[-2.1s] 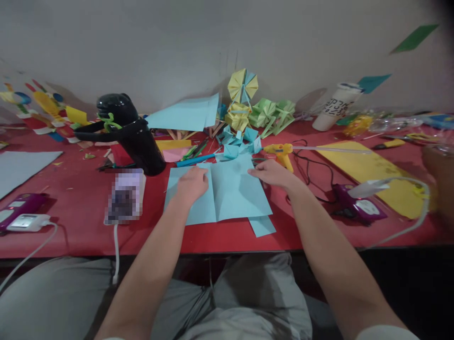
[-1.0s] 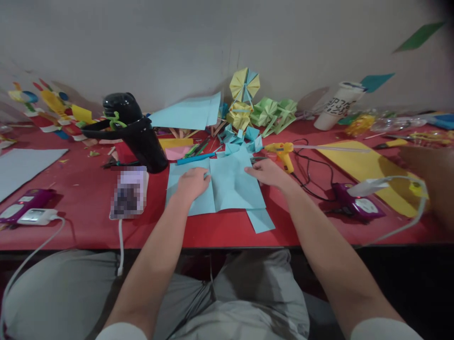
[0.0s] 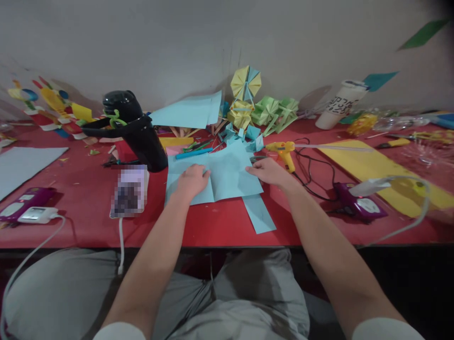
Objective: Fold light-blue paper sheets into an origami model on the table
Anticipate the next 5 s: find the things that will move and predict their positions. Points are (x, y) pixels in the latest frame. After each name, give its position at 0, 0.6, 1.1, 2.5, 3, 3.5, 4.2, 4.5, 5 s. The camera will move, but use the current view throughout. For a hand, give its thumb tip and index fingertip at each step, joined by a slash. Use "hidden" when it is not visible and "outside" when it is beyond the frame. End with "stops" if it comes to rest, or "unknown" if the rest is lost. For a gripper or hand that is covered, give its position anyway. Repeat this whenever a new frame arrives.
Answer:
light-blue paper sheet with diagonal fold: (233, 174) (233, 174) (235, 175) (232, 167) (229, 175) (221, 175) (229, 156) (232, 158) (232, 171)
left hand: (208, 171)/(207, 170) (209, 176)/(207, 173) (209, 182)/(205, 180) unknown
right hand: (245, 169)/(258, 176) (244, 173)/(261, 181) (246, 183)/(263, 188) (252, 178)/(248, 176) (246, 171)/(231, 167) (236, 195)/(219, 165) (237, 159)/(237, 152) (243, 153)/(248, 161) (237, 163)/(239, 157)

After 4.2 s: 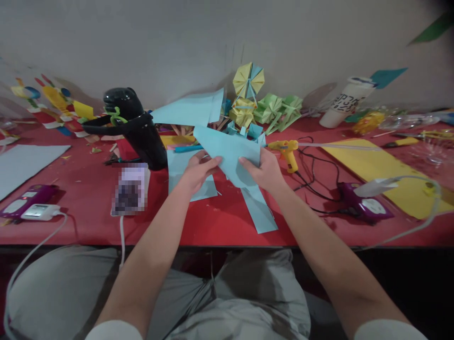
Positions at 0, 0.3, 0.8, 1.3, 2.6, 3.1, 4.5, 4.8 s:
light-blue paper sheet with diagonal fold: (231, 155) (234, 157) (234, 170) (235, 174) stops
left hand: (223, 157)/(219, 152) (225, 160)/(220, 154) (221, 162)/(218, 155) (219, 154)/(212, 153) (209, 150)/(199, 149) (206, 148)/(198, 148) (200, 143)/(196, 148) (198, 143)/(194, 145)
right hand: (239, 158)/(239, 150) (245, 151)/(251, 159) (238, 161)/(240, 156) (238, 160)/(240, 155) (242, 155)/(243, 156) (242, 155)/(242, 157) stops

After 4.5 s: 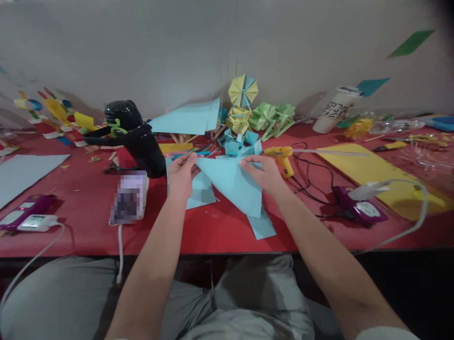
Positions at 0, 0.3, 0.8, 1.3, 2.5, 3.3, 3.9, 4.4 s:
light-blue paper sheet with diagonal fold: (235, 180) (234, 181) (239, 176) (237, 177) (233, 182) (236, 173) (236, 170) (238, 167)
left hand: (197, 152)/(194, 156) (196, 151)/(192, 153) (218, 162)/(214, 167) (212, 161)/(206, 160) (195, 153)/(192, 154) (223, 166)/(220, 167) (228, 166)/(223, 176) (233, 176)/(225, 177)
right hand: (240, 162)/(241, 166) (241, 163)/(240, 167) (247, 157)/(247, 161) (245, 160)/(245, 163) (239, 163)/(239, 167) (247, 155)/(247, 159) (251, 152)/(249, 156) (254, 150)/(252, 154)

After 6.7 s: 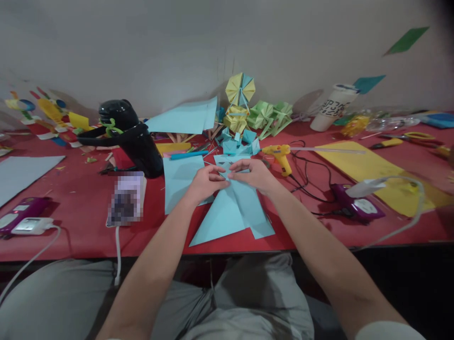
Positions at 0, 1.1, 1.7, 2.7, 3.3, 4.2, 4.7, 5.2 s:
light-blue paper sheet with diagonal fold: (226, 210) (233, 206) (231, 206) (235, 190) (243, 182) (244, 178) (242, 156) (241, 172)
left hand: (231, 184)/(225, 173) (233, 189)/(231, 186) (230, 185)/(230, 187) (218, 183)/(216, 185) (210, 184)/(208, 186) (206, 183)/(203, 186) (207, 178)/(206, 177) (195, 150)/(200, 156)
right hand: (227, 177)/(229, 171) (234, 183)/(239, 186) (230, 183)/(232, 186) (244, 164)/(245, 169) (254, 159)/(253, 162) (258, 155)/(258, 158) (276, 140)/(273, 145) (255, 158)/(258, 161)

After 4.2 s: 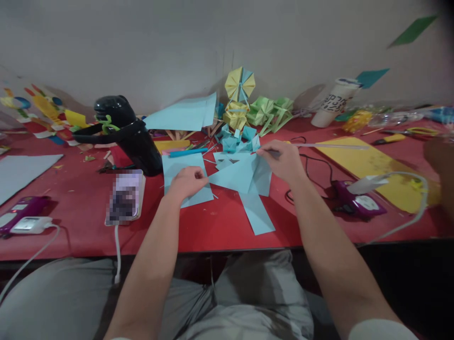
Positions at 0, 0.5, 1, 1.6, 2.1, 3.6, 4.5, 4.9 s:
light-blue paper sheet with diagonal fold: (243, 175) (242, 153) (241, 169) (241, 197) (245, 208) (220, 183) (238, 193) (233, 204)
left hand: (205, 180)/(202, 184) (206, 175)/(205, 175) (193, 147)/(199, 153) (213, 169)/(212, 166) (223, 179)/(224, 171) (186, 158)/(189, 159) (197, 158)/(199, 155) (225, 180)/(228, 183)
right hand: (258, 151)/(258, 155) (276, 136)/(273, 141) (254, 154)/(258, 158) (235, 173)/(233, 174) (227, 177)/(227, 180) (254, 183)/(260, 185) (239, 171)/(239, 177) (231, 184)/(231, 187)

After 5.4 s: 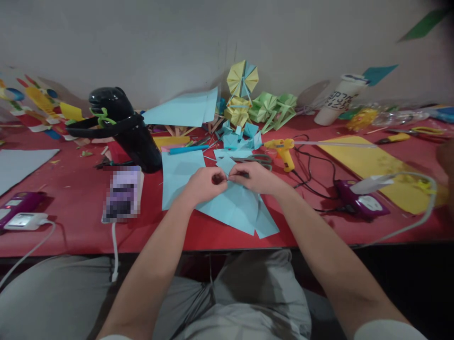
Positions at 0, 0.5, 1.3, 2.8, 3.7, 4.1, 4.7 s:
light-blue paper sheet with diagonal fold: (232, 203) (237, 194) (249, 166) (214, 165) (233, 169) (225, 166) (225, 165)
left hand: (224, 184)/(225, 185) (220, 181)/(218, 183) (205, 171)/(203, 174) (209, 156)/(202, 149) (224, 170)/(222, 165) (214, 159)/(212, 156) (206, 158)/(202, 151)
right hand: (229, 179)/(231, 182) (237, 170)/(238, 174) (265, 147)/(267, 152) unknown

